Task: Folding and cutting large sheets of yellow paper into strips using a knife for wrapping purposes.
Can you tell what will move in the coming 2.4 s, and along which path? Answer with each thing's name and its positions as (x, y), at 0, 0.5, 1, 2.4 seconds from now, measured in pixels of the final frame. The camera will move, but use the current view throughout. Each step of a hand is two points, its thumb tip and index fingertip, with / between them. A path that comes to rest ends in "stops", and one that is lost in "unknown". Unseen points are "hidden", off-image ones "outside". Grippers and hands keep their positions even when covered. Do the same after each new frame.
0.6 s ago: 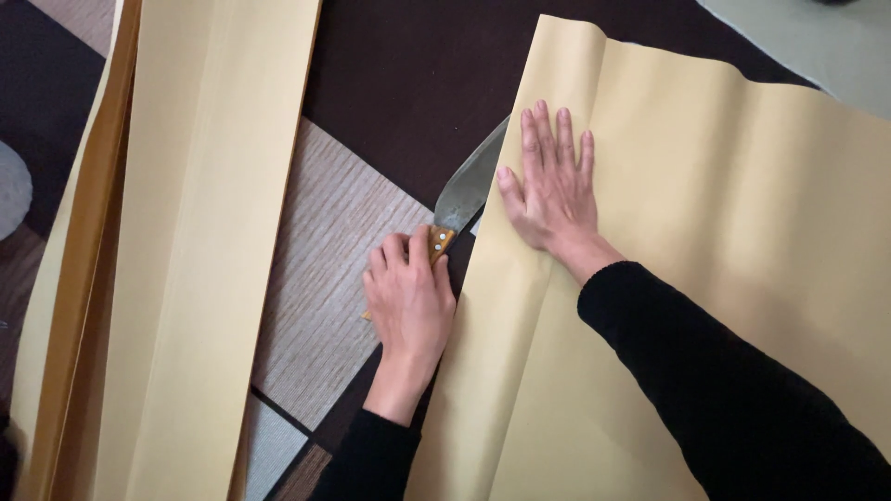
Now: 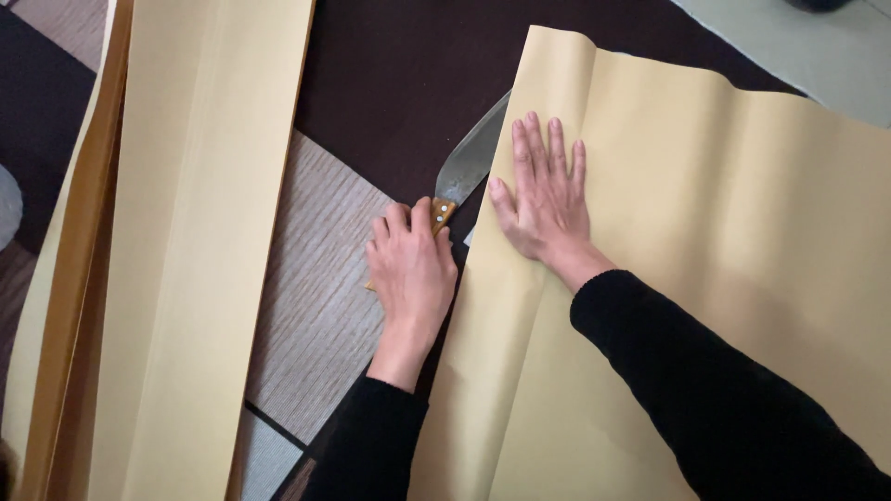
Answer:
large knife with wooden handle: (454, 181) (452, 180) (462, 166) (443, 157)
left hand: (446, 237)/(426, 206) (446, 236)/(425, 205) (452, 222)/(433, 192) (440, 213)/(416, 185)

